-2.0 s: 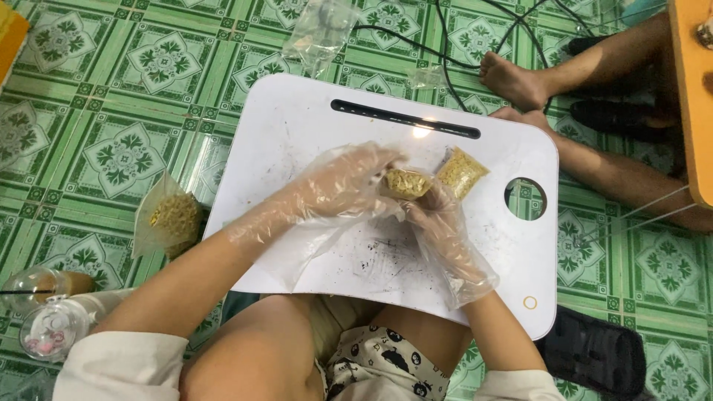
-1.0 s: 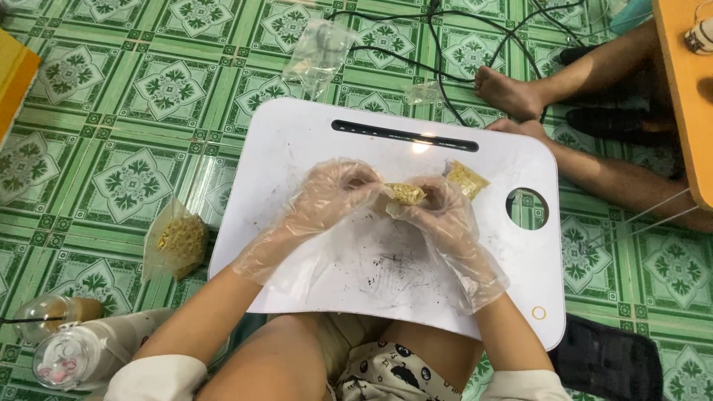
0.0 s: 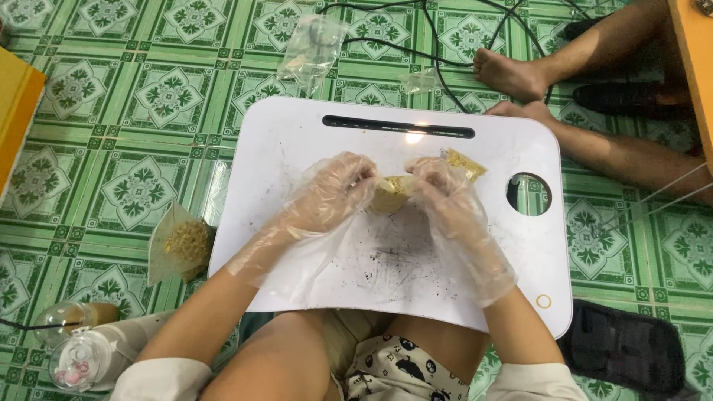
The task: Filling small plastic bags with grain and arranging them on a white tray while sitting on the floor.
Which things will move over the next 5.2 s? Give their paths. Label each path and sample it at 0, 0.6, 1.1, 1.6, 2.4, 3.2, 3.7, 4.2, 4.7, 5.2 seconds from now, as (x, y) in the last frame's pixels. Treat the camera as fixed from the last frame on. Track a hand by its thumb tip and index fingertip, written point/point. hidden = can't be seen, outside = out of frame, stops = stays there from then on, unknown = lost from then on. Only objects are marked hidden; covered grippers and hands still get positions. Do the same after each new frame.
right hand: (408, 183)/(411, 191) (411, 179)/(413, 186) (381, 208)/(386, 181) (387, 199)/(394, 178) (406, 192)/(405, 189) (412, 186)/(411, 181) (399, 214)/(401, 159) (388, 214)/(394, 169) (398, 192)/(403, 162) (407, 196)/(409, 186)

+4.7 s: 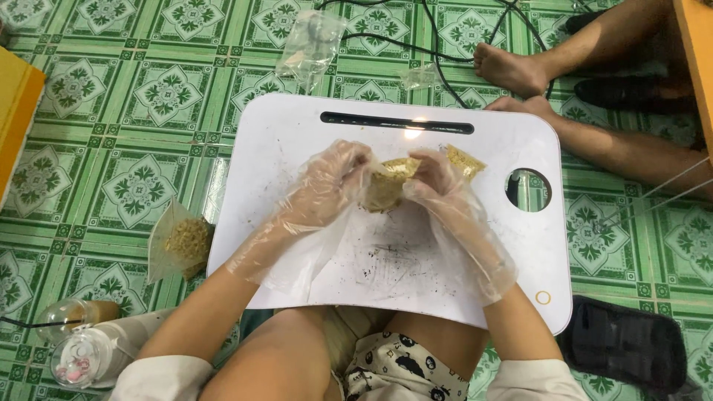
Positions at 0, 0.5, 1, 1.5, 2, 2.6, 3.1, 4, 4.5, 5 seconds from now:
left hand: (369, 168)/(373, 159) (368, 167)/(369, 162) (376, 173)/(377, 169) (366, 171)/(366, 162) (374, 182)/(373, 174) (373, 180)/(378, 174) (363, 183)/(373, 179) (364, 184)/(373, 180) (354, 182)/(363, 181) (328, 201)/(334, 203)
right hand: (393, 186)/(399, 155) (404, 190)/(405, 180) (394, 204)/(395, 175) (409, 178)/(414, 168) (418, 176)/(424, 170) (412, 173)/(412, 175) (418, 167)/(414, 167) (408, 185)/(414, 183) (402, 185)/(403, 186) (416, 167)/(423, 177)

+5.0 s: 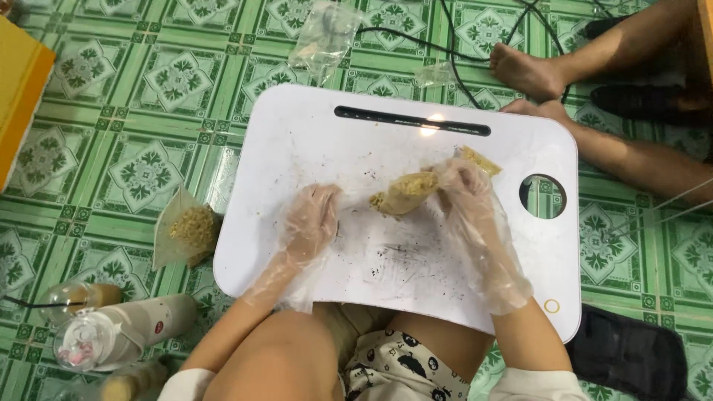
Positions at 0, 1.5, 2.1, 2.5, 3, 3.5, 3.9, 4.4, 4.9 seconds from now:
small clear plastic bag of grain: (407, 192) (378, 189) (375, 188) (379, 194) (392, 194) (400, 192) (402, 196) (398, 193) (392, 197)
left hand: (336, 196)/(342, 199) (386, 200)/(376, 166) (383, 202)/(370, 167) (400, 200)/(394, 170) (407, 216)/(380, 176) (388, 196)/(385, 181) (387, 183)/(381, 194) (378, 168)/(363, 176) (375, 174)/(370, 198)
right hand: (432, 168)/(439, 177) (387, 190)/(387, 177) (395, 192)/(396, 168) (397, 190)/(403, 181) (415, 165)/(426, 162) (424, 173)/(429, 172) (414, 176)/(418, 173) (405, 188)/(407, 170) (427, 174)/(415, 183)

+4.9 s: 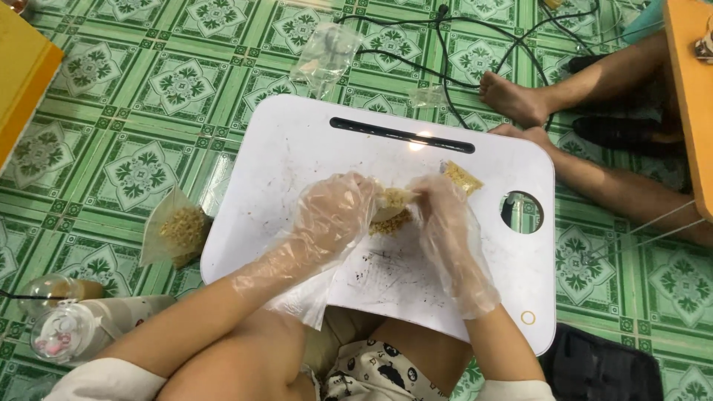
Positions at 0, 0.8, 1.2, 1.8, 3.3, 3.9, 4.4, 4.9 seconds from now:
left hand: (376, 180)/(370, 203) (365, 188)/(377, 186) (367, 198)/(369, 184) (362, 194)/(364, 191) (356, 189)/(368, 188) (351, 187)/(358, 185) (361, 186)/(370, 190) (360, 187)/(364, 188)
right hand: (424, 183)/(413, 192) (393, 190)/(393, 205) (397, 192)/(398, 196) (403, 194)/(410, 189) (404, 196)/(403, 192) (398, 201)/(394, 201) (403, 199)/(403, 194) (401, 202)/(400, 198)

